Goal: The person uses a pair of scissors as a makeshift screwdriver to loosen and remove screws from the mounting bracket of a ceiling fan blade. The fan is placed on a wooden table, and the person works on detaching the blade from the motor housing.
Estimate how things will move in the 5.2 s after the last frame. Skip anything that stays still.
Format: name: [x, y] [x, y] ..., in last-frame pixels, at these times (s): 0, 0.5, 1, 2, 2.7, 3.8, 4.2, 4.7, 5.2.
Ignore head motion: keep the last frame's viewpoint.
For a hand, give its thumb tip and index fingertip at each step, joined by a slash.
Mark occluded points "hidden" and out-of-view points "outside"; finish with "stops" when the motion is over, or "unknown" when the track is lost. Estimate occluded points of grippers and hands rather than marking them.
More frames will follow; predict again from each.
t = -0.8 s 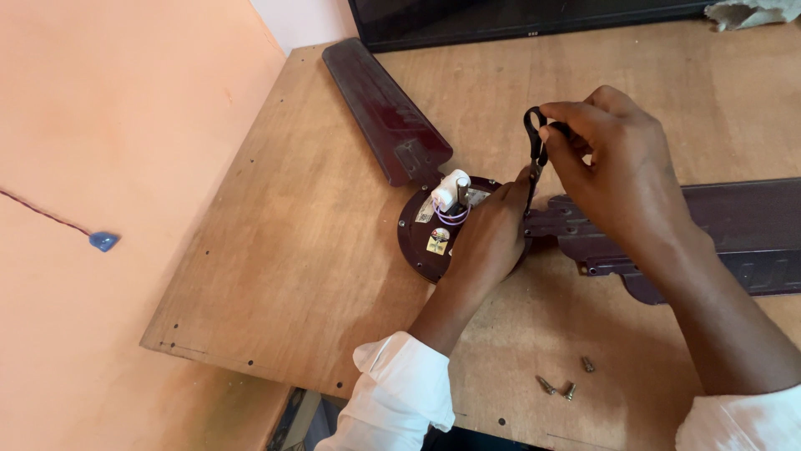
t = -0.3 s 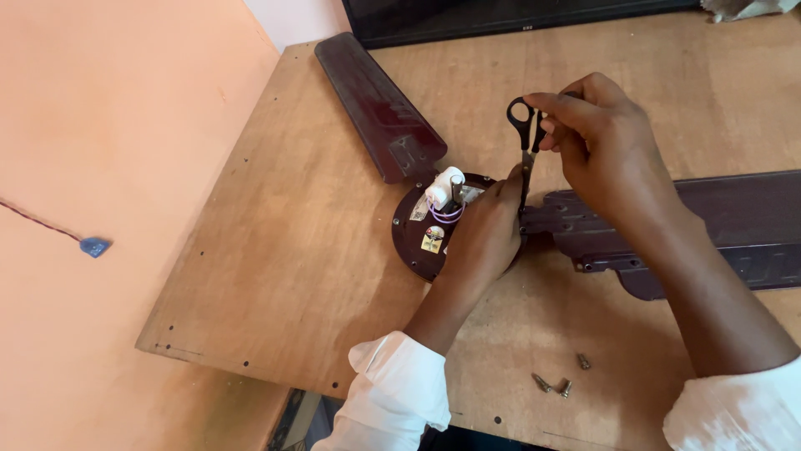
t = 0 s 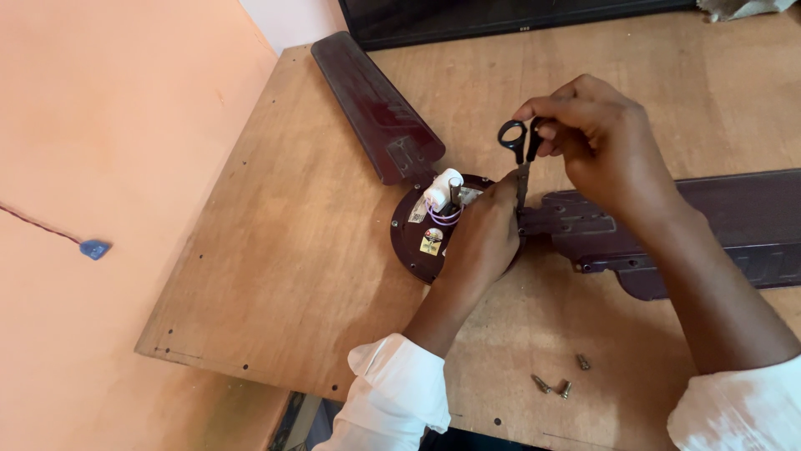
left hand: [504, 211]/[517, 169] [503, 212]/[512, 165] [513, 204]/[526, 178] [521, 196]/[525, 183] [512, 197]/[521, 163] [499, 217]/[520, 160] stops
right hand: [561, 126]/[523, 115] [557, 133]/[524, 117] [561, 127]/[532, 113] [528, 157]/[530, 133] [542, 129]/[553, 100] [531, 128]/[546, 104] [537, 131]/[543, 103] [537, 139]/[521, 120] [539, 129]/[521, 125]

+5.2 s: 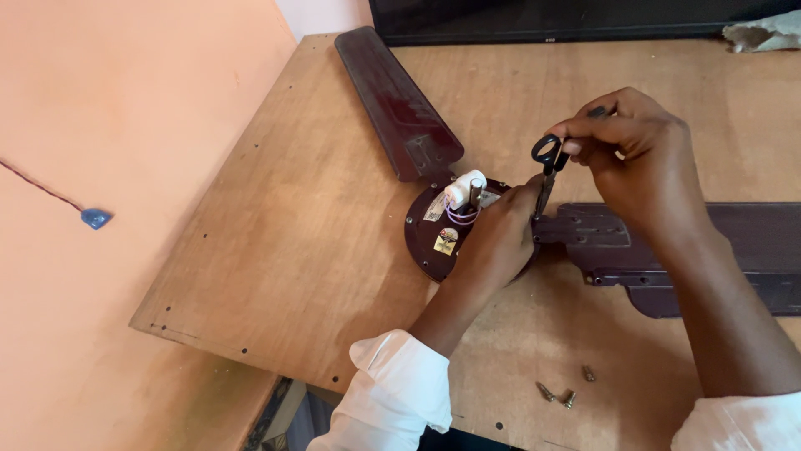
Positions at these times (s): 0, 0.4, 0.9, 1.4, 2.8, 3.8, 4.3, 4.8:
black-handled scissors: [549, 175] [560, 173] [559, 181] [551, 173] [554, 176] [529, 180] stops
left hand: [522, 219]/[542, 173] [521, 218]/[544, 175] [522, 219]/[546, 177] [530, 209]/[543, 178] [524, 210]/[540, 190] [533, 206]/[541, 181] [531, 207]/[534, 199] [532, 206]/[533, 195]
right hand: [573, 139]/[556, 133] [592, 133]/[574, 124] [593, 151]/[564, 147] [567, 144]/[561, 122] [590, 138]/[567, 131] [553, 195]/[523, 163] [554, 196]/[526, 164] [548, 185]/[514, 138]

